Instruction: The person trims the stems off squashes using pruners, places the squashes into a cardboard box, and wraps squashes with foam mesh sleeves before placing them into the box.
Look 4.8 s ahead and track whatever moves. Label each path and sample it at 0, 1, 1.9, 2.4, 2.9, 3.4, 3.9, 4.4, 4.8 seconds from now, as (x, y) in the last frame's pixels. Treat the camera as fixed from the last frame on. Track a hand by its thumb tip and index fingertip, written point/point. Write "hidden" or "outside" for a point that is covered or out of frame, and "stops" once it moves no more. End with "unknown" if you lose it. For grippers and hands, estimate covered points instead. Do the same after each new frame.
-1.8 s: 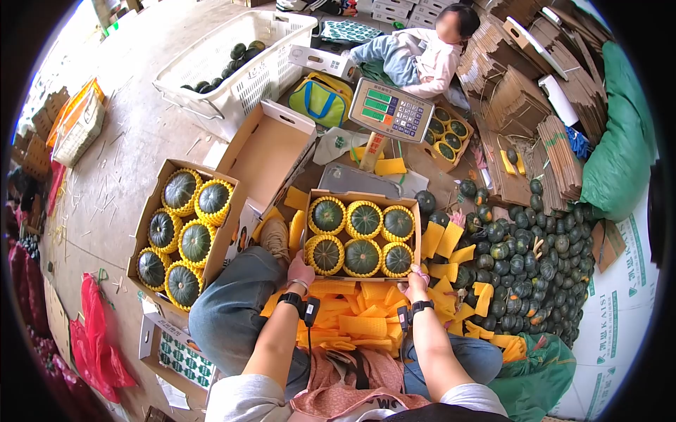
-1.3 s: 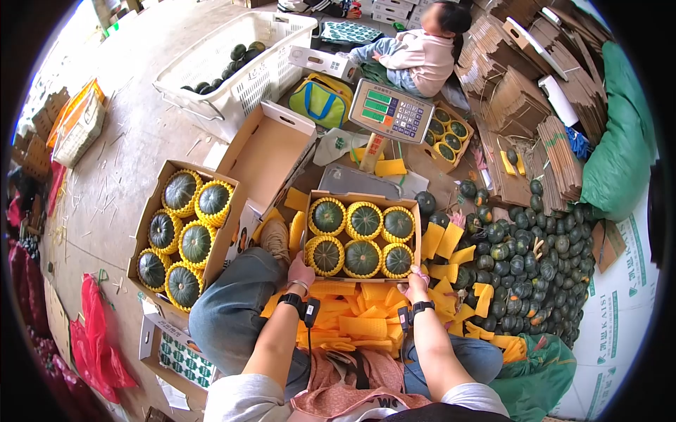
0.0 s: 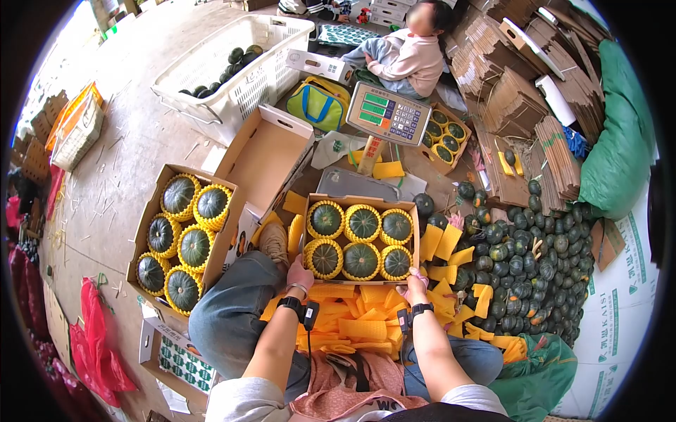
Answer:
cardboard box of six sleeved squashes: (361, 241) (360, 241) (360, 239) (359, 242) (192, 216) (171, 236) (171, 222) stops
left hand: (305, 270)/(300, 254) (305, 268)/(303, 252) (308, 257)/(310, 249) (316, 271)/(301, 244) (163, 339)/(133, 298) (160, 317)/(146, 299) (291, 353)/(263, 322) (402, 356)/(416, 332) (404, 340)/(414, 318)
right hand: (409, 272)/(409, 266) (409, 273)/(408, 266) (411, 273)/(417, 262) (419, 276)/(408, 267) (294, 207)/(285, 193) (225, 193)/(224, 185) (474, 318)/(474, 314) outside outside

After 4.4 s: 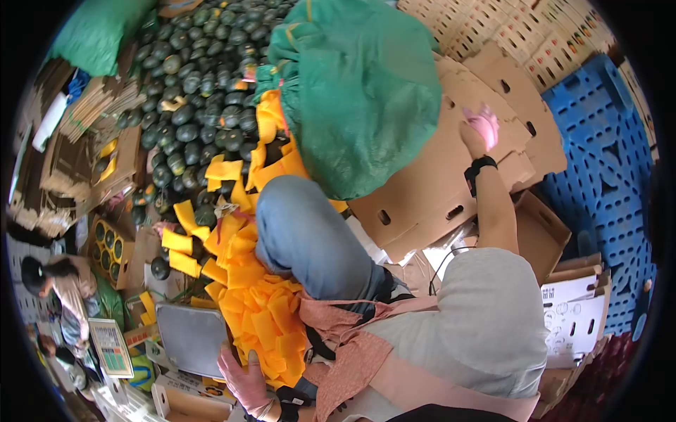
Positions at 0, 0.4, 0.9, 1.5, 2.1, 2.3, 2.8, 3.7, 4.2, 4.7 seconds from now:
open brown cardboard box: (539, 234) (529, 240) (439, 219) (163, 168) (164, 356) (189, 354) (192, 350) stops
pink-handled pruners: hidden hidden hidden (228, 210) (228, 210) (228, 210) (229, 211) (207, 170) (172, 235) (183, 269)
small green squash with yellowish patch: hidden hidden hidden hidden hidden hidden hidden (224, 256) (158, 328) (166, 337)
left hand: (251, 353)/(224, 344) (244, 337)/(224, 325) (237, 323)/(218, 316) (209, 326)/(163, 328) (196, 357)/(190, 356) (217, 359)/(207, 356) (241, 270)/(230, 266) (248, 253)/(235, 255) (160, 335)/(163, 338) (164, 350)/(169, 344)
right hand: (463, 118)/(475, 107) (491, 219)/(495, 223) (488, 187)/(492, 181) (268, 158)/(267, 156) (181, 167)/(169, 165) (223, 193)/(229, 187) (218, 225)/(228, 223) (211, 201)/(205, 191) (176, 247)/(171, 238) (179, 264)/(176, 262)

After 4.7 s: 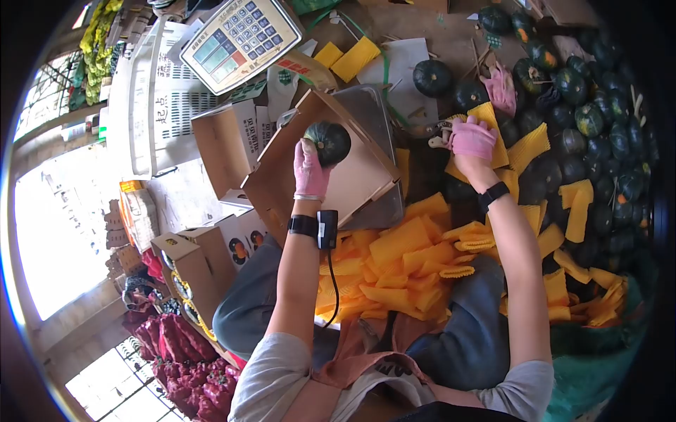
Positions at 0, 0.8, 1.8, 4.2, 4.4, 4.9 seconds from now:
pink-handled pruners: (449, 134) (566, 163) (453, 147) (532, 219) (532, 222) (590, 201)
small green squash with yellowish patch: (326, 142) (350, 147) stops
dark green squash: (432, 77) (432, 77) (352, 113) (376, 194) stops
dark green ribbed squash: (471, 94) (471, 94) (471, 94) (315, 166) stops
left hand: (299, 138)/(313, 131) (413, 203)/(401, 174) (342, 127)/(351, 85) (308, 168)/(283, 168) (348, 157)/(305, 145) (498, 250)/(503, 211)
right hand: (459, 134)/(460, 126) (569, 171)/(574, 175) (472, 157)/(472, 147) (536, 230)/(547, 225) (536, 232)/(547, 228) (593, 208)/(603, 207)

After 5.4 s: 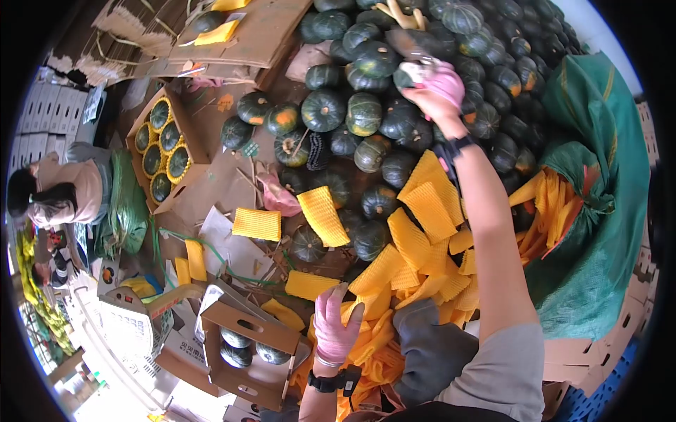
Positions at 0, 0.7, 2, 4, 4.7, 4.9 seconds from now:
pink-handled pruners: (420, 65) (332, 289) (364, 305) (447, 18) outside outside
green squash with orange patch: (412, 79) (288, 306) (300, 340) hidden hidden hidden
left hand: (360, 305)/(343, 284) (270, 329)/(269, 284) (325, 376)/(259, 339) (238, 333)/(231, 323) (340, 187)/(304, 166) (341, 185)/(311, 166)
right hand: (407, 88)/(416, 77) (335, 315)/(325, 287) (363, 312)/(361, 304) (440, 32)/(445, 22) outside outside

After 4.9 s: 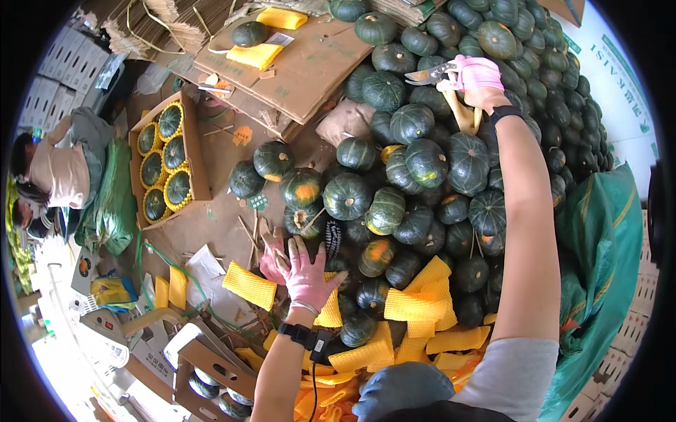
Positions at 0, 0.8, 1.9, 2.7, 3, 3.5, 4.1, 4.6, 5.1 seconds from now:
pink-handled pruners: (441, 74) (412, 204) (323, 311) (280, 325) (269, 331) (280, 344) (245, 364) outside outside
olive green squash: (429, 100) (350, 225) (200, 399) stops
dark green squash: hidden hidden hidden hidden (431, 108) (434, 102) (348, 338) outside (236, 417)
left hand: (344, 275)/(319, 245) (270, 282)/(319, 266) (196, 399)/(188, 392) (317, 368)/(316, 363) (308, 361)/(308, 360) (308, 365)/(309, 362) (276, 401)/(289, 391) outside outside
right hand: (455, 78)/(460, 70) (366, 259)/(371, 191) (315, 337)/(316, 319) (424, 87)/(419, 82) (432, 89)/(429, 78) (423, 104)/(427, 97) (331, 378)/(315, 380) outside outside

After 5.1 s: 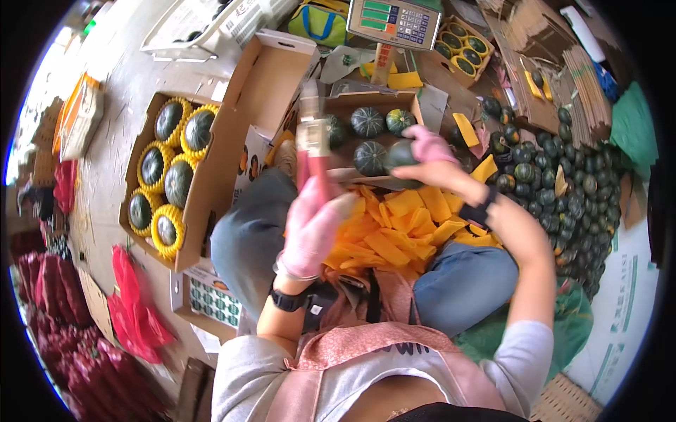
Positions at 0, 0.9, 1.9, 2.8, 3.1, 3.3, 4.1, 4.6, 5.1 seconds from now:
pink-handled pruners: (312, 142) (413, 202) (568, 242) (509, 201) (580, 221) (581, 249) (576, 232) (569, 223) (522, 241)
small green squash with yellowish patch: (400, 121) (400, 121) (400, 121) (439, 125) (486, 180) (483, 179) (464, 177) stops
grey-green striped squash: hidden hidden hidden hidden hidden hidden (572, 210) (552, 206) (496, 216)
left hand: (349, 198)/(353, 177) (402, 260)/(413, 251) (419, 235)/(417, 218) (460, 124)/(446, 107) (510, 179)/(503, 172) (502, 193)/(501, 174) (483, 180)/(481, 174) (535, 196)/(523, 184) (491, 185)/(514, 203)
right hand: (398, 175)/(407, 142) (419, 235)/(394, 207) (563, 248)/(559, 238) (502, 211)/(500, 211) (569, 232)/(568, 223) (571, 240)/(575, 241) (570, 215)/(571, 220) (550, 217)/(561, 213) (520, 268)/(530, 257)

